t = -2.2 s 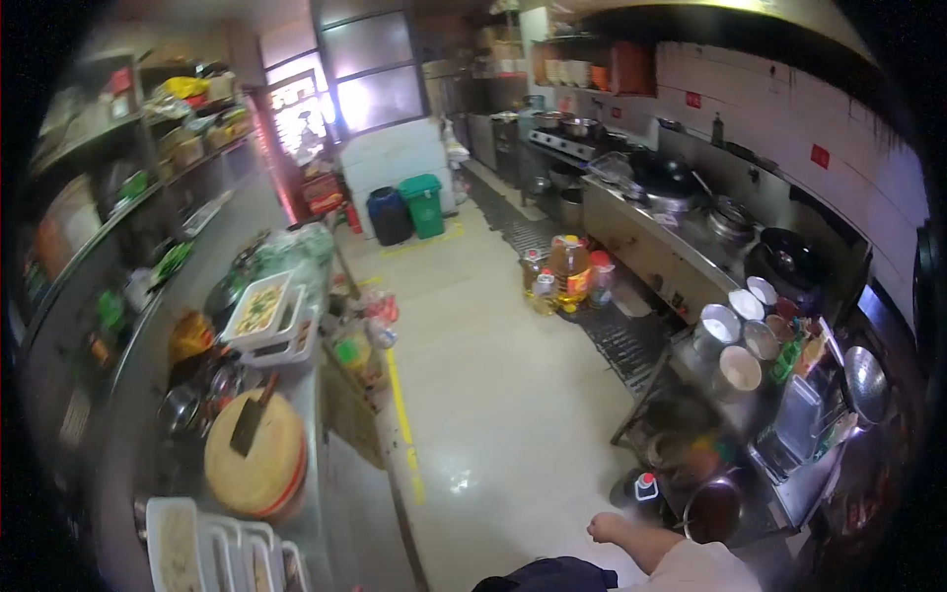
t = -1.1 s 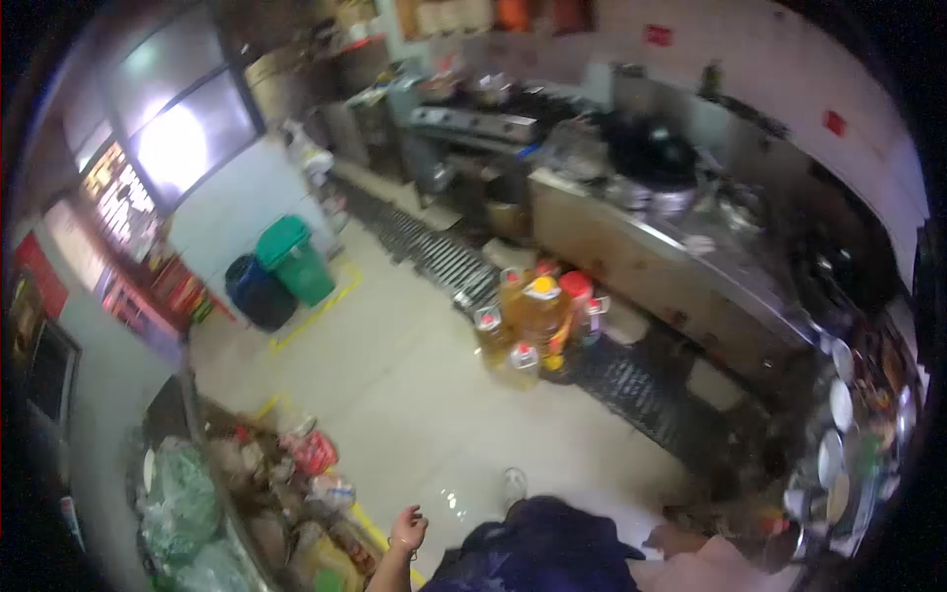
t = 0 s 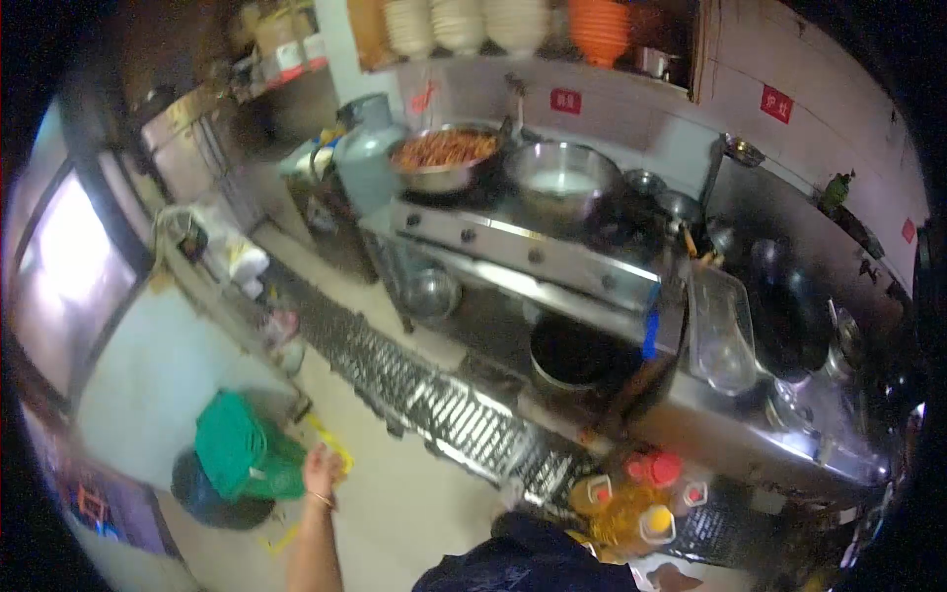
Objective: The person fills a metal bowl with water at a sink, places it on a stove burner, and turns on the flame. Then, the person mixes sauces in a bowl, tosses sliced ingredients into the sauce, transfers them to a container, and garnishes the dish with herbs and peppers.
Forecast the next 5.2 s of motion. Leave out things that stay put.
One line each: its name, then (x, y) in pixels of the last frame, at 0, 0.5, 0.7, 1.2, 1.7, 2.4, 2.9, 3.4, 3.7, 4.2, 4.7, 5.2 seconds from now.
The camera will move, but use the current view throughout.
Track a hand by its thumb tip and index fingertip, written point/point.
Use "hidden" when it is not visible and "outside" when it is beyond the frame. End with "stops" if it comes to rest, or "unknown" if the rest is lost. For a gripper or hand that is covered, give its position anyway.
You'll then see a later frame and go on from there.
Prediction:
large steel bowl: (561, 179) (561, 179) (561, 179) (563, 179) (651, 334) outside hidden (851, 471) (838, 445) (814, 458) (817, 451) (850, 419)
perforated metal strainer with handle: (845, 337) (845, 337) (845, 337) (845, 337) (845, 337) (845, 337) (845, 337) (845, 337) (845, 337) (842, 343) (856, 347) (861, 407)
white translucent noodles: (561, 184) (561, 184) (561, 184) (563, 180) (655, 331) outside hidden (853, 468) (840, 444) (810, 456) (817, 449) (852, 421)
left hand: (331, 457)/(324, 444) (482, 236)/(484, 230) (511, 175)/(500, 172) (509, 170)/(510, 170) (595, 270)/(603, 268) outside (823, 570)/(826, 560) (850, 486)/(848, 471) (823, 482)/(816, 471) (819, 487)/(816, 488) (820, 484)/(812, 479) (852, 438)/(846, 424)
right hand: (647, 568)/(651, 567) (600, 267)/(598, 265) (613, 200)/(614, 204) (617, 189)/(623, 186) (684, 405)/(698, 403) unknown

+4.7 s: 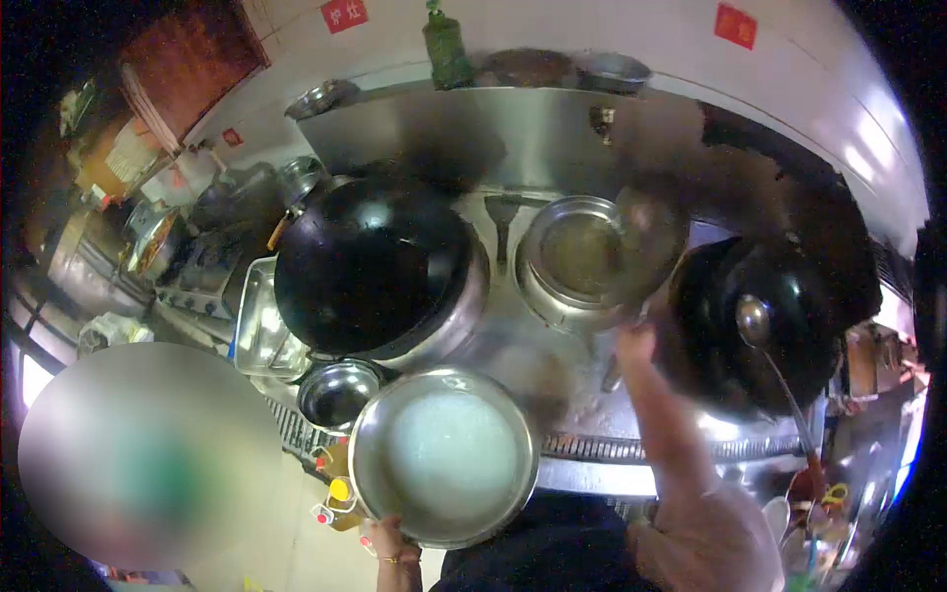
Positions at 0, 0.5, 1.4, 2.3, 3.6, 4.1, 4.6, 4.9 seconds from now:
large steel bowl: (444, 457) (461, 430) (532, 355) (584, 327) (466, 405) (460, 395) stops
perforated metal strainer with handle: (644, 244) (669, 351) (596, 393) (579, 392) (643, 355) (670, 329) (650, 349) (614, 292)
white translucent noodles: (451, 451) (464, 429) (560, 379) (583, 394) (637, 361) (671, 329) (651, 345) (615, 289)
left hand: (395, 516)/(389, 500) (397, 475)/(390, 446) (489, 401)/(485, 389) (503, 416)/(487, 425) (405, 437)/(396, 422) (372, 431)/(357, 417) (626, 219)/(639, 253) (662, 336)/(668, 314)
right hand: (622, 322)/(628, 322) (669, 492)/(671, 478) (620, 481)/(625, 487) (603, 494)/(603, 489) (640, 507)/(641, 491) (694, 478)/(690, 460) (719, 475)/(708, 450) (671, 399)/(661, 374)

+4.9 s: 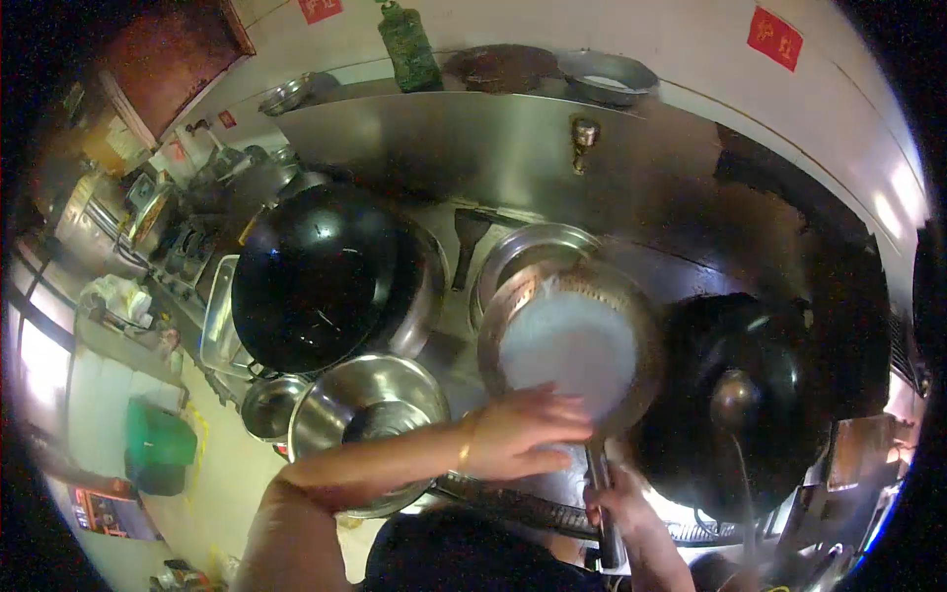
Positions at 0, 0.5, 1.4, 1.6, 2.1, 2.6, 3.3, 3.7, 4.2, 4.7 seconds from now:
large steel bowl: (370, 422) (370, 422) (367, 433) (370, 437) (376, 434) (444, 323) (512, 252) (461, 250) (432, 331) outside
perforated metal strainer with handle: (570, 348) (551, 295) stops
white translucent noodles: (568, 348) (549, 293) stops
left hand: (565, 461)/(584, 432) (293, 482)/(284, 471) (330, 488)/(342, 483) (345, 499)/(346, 491) (324, 498)/(317, 479) (368, 369)/(380, 358) (440, 279)/(432, 262) (385, 324)/(368, 329) (329, 395)/(325, 391) outside
right hand: (588, 499)/(591, 464) (579, 351)/(592, 344) (595, 175)/(590, 182) (569, 200)/(574, 207) (599, 170)/(604, 157) (598, 166)/(622, 138) (675, 239)/(682, 218) (601, 385)/(615, 355) outside outside

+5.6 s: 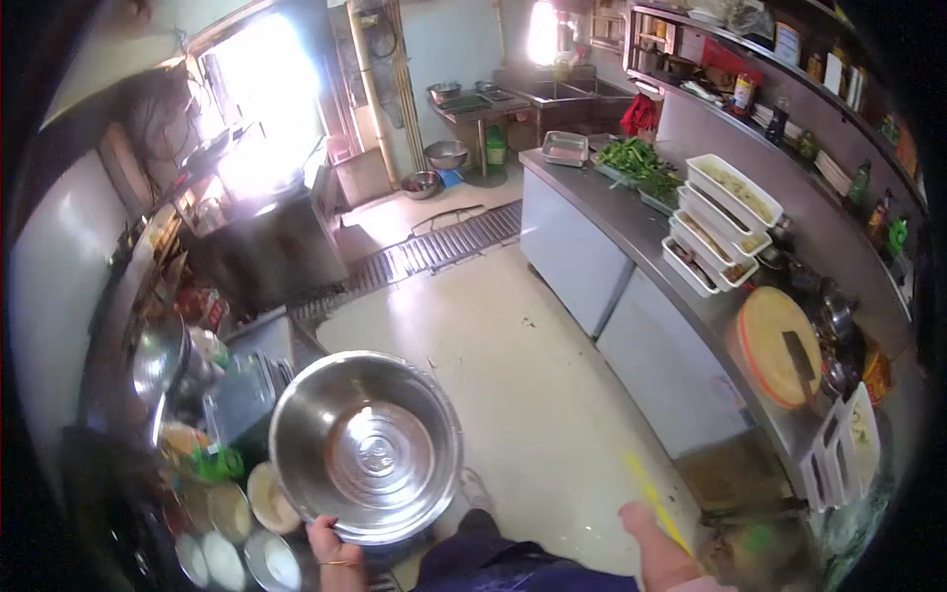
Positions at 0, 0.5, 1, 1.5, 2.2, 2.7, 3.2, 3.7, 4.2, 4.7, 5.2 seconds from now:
large steel bowl: (365, 447) (379, 247) (354, 156) (433, 106) (459, 85) (504, 76) (525, 68) (537, 79) (552, 106) stops
shiny steel skimmer with handle: hidden hidden hidden (546, 102) (546, 102) (546, 102) (548, 99) (586, 79) (600, 97) stops
left hand: (334, 516)/(332, 496) (341, 276)/(346, 272) (337, 177)/(338, 177) (411, 103)/(415, 104) (450, 85)/(447, 89) (498, 76)/(497, 79) (526, 69)/(524, 72) (536, 79)/(531, 80) (548, 104)/(546, 109) (531, 96)/(528, 96) (544, 95)/(538, 97)
right hand: (624, 512)/(624, 512) (593, 429)/(605, 441) (509, 196)/(512, 201) (492, 155)/(496, 158) (527, 96)/(529, 98) (561, 94)/(562, 94) (567, 98)/(567, 101) (603, 74)/(602, 79) (583, 76)/(582, 75) (549, 66)/(548, 64) (550, 65)/(547, 63)

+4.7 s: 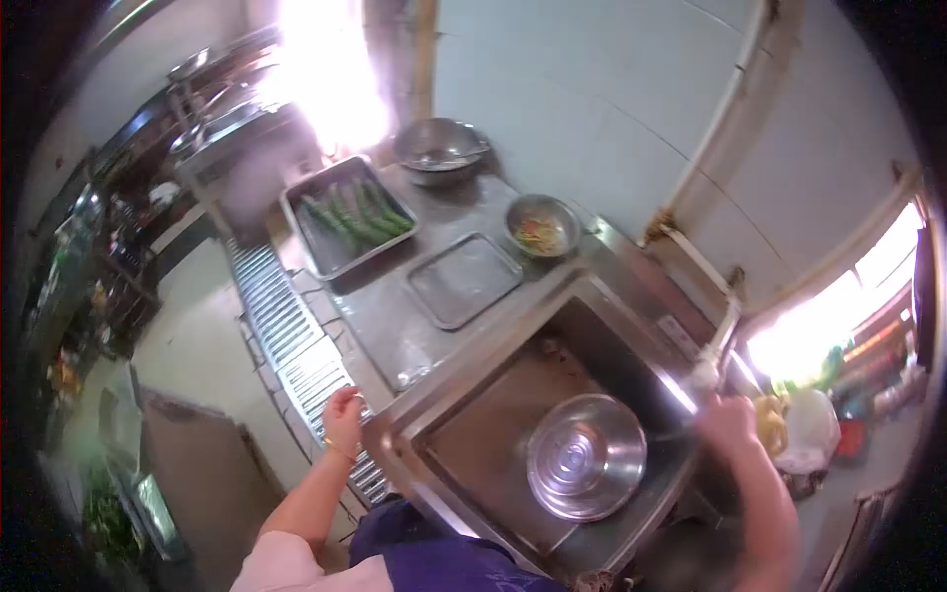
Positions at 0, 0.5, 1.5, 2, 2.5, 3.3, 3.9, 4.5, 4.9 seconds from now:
left hand: (359, 399)/(356, 390) (376, 447)/(369, 427) (416, 482)/(430, 457) (418, 471)/(424, 463) (417, 467)/(424, 463) (415, 474)/(424, 460) (410, 472)/(421, 460) (408, 467)/(428, 443) (409, 467)/(418, 460)
right hand: (697, 417)/(715, 406) (701, 422)/(711, 404) (512, 572)/(541, 560) (519, 570)/(542, 561) (514, 572)/(542, 556) (519, 569)/(540, 555) (516, 569)/(526, 562) (522, 569)/(541, 558) (528, 569)/(545, 561)

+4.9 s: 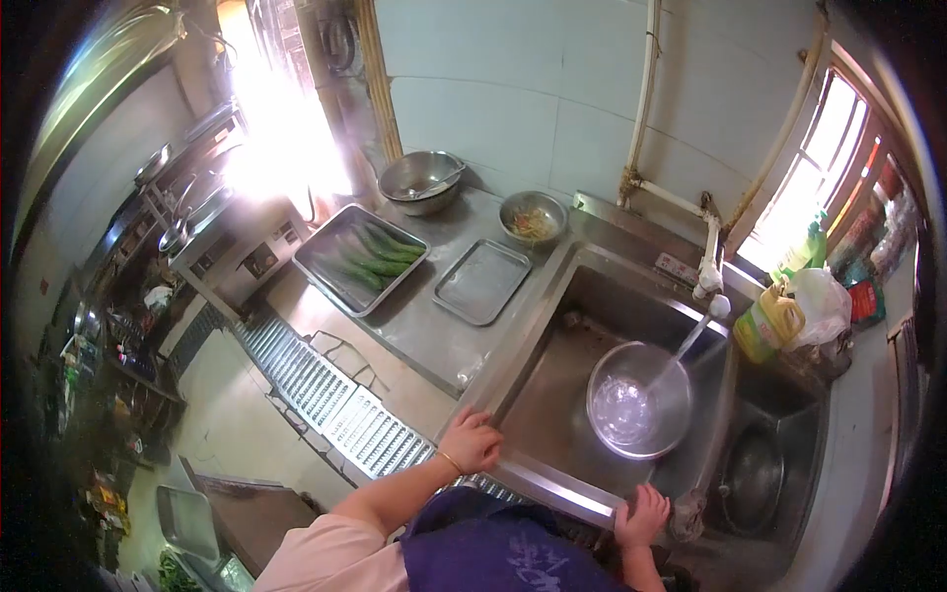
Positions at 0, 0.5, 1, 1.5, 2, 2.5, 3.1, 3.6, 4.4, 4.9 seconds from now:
right hand: (630, 503)/(641, 491) (625, 507)/(635, 496) (623, 504)/(640, 490) (626, 507)/(632, 504) (625, 507)/(628, 507) (625, 506)/(633, 499) (621, 510)/(634, 507) (453, 440)/(456, 422) unknown

